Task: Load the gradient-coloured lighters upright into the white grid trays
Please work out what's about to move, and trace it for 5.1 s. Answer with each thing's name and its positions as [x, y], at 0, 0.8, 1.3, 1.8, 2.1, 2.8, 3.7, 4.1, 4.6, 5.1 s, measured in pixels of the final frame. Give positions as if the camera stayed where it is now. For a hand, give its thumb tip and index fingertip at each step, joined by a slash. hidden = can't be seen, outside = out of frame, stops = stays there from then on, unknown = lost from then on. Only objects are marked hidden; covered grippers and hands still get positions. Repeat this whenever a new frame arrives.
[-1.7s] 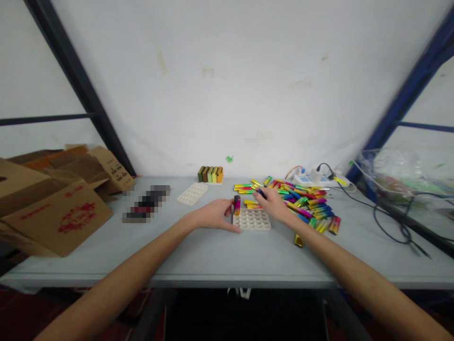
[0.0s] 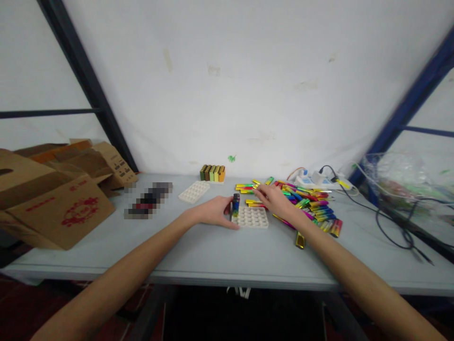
white grid tray: [250, 218] [244, 208] [249, 212] [253, 216] stops
gold gradient lighter: [253, 190] [258, 188] [254, 194] [260, 190] [259, 192] [261, 195] [260, 191] [250, 201] [239, 211] [238, 210]
red-gold lighter: [255, 203] [262, 209] [266, 209] [270, 214] hidden hidden hidden hidden hidden [270, 211]
left hand: [240, 230]/[234, 211] [236, 221]/[228, 203] [240, 224]/[230, 208] [243, 229]/[235, 211] stops
right hand: [253, 192]/[255, 199] [260, 190]/[260, 189] [255, 189]/[257, 191] [252, 188]/[258, 198] [251, 189]/[265, 201] [249, 191]/[263, 203] [251, 189]/[257, 197] [247, 194]/[252, 204] [239, 211]/[244, 214] [251, 195]/[251, 199]

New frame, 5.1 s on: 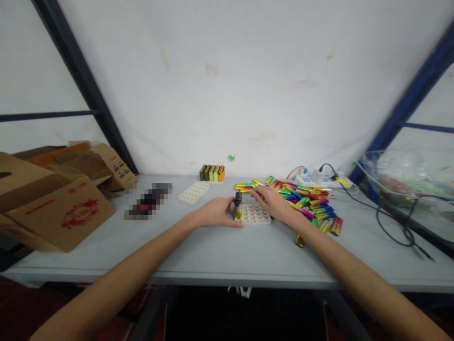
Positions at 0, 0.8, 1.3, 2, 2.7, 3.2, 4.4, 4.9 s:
green-gold lighter: [258, 188] [261, 187] [263, 186] [265, 189] [262, 189] [263, 191] [246, 211] [239, 213]
right hand: [251, 194]/[251, 198] [259, 191]/[258, 187] [266, 175]/[260, 179] [256, 186]/[264, 197] [253, 186]/[262, 199] [255, 190]/[263, 199] [244, 205]/[252, 212] [240, 215]/[241, 215]

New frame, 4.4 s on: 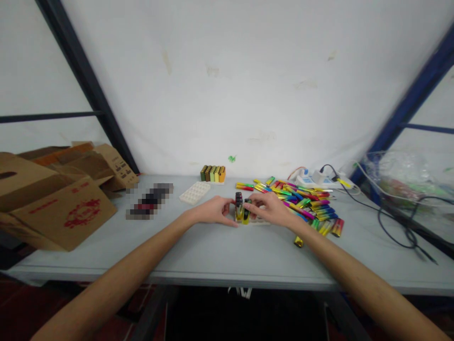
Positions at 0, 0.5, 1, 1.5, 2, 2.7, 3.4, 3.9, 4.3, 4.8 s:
red-gold lighter: [245, 188] [245, 188] [245, 188] [247, 190] [250, 198] [261, 187] [262, 191] stops
right hand: [244, 205]/[252, 213] [240, 215]/[242, 215] [254, 192]/[252, 191] [252, 196]/[250, 192] [254, 199]/[252, 198] [261, 181]/[260, 184] unknown

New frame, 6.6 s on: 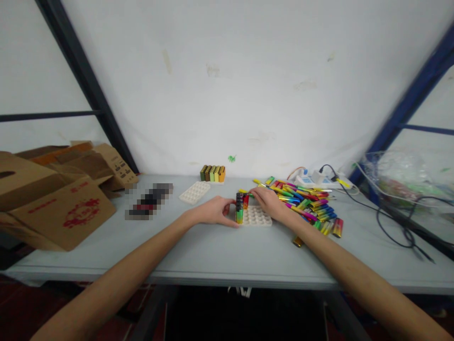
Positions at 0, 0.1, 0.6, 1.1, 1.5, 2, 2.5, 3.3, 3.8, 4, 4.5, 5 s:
green-gold lighter: [245, 192] [245, 192] [256, 195] [254, 197] [261, 189] [261, 185] [267, 191] [263, 193] [262, 193] [260, 191] [252, 199] [246, 204]
right hand: [252, 194]/[249, 199] [253, 198]/[250, 201] [261, 197]/[258, 196] [255, 201]/[259, 201] [259, 188]/[262, 188] [259, 183]/[259, 184] [263, 183]/[268, 197] [260, 186]/[263, 200] [259, 185]/[261, 200] [261, 181]/[252, 191] [248, 193]/[256, 199] [243, 205]/[251, 208]

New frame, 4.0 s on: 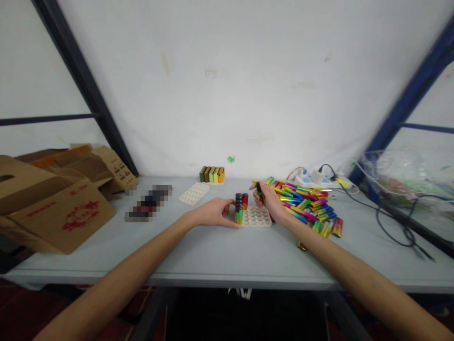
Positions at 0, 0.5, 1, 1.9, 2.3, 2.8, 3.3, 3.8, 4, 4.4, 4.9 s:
green-gold lighter: [260, 191] [251, 199] [245, 204] stops
right hand: [260, 181]/[252, 191] [248, 194]/[255, 200] [242, 206]/[251, 208] [260, 194]/[261, 193] [255, 191]/[254, 185] [253, 189]/[264, 195] [258, 182]/[258, 194] [261, 185]/[265, 198] [260, 185]/[265, 199] [260, 180]/[262, 197] [262, 184]/[266, 197]

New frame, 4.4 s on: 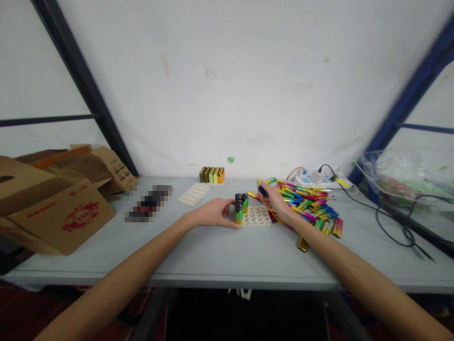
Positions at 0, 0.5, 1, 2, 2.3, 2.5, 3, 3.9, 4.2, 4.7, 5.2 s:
blue-gold lighter: [263, 191] [264, 191] [261, 188] [248, 203] [247, 205] [246, 206] stops
magenta-gold lighter: [255, 196] [255, 196] [255, 196] hidden hidden hidden [255, 195] [256, 188] [259, 190] [262, 188] [267, 190]
right hand: [260, 180]/[262, 198] [262, 184]/[266, 197] [262, 179]/[255, 194] [246, 207]/[254, 205] [246, 206]/[255, 207] [245, 207]/[255, 208] [254, 193]/[258, 204] [257, 191]/[258, 187] [258, 187]/[257, 185] [258, 183]/[258, 188] [258, 189]/[268, 198]

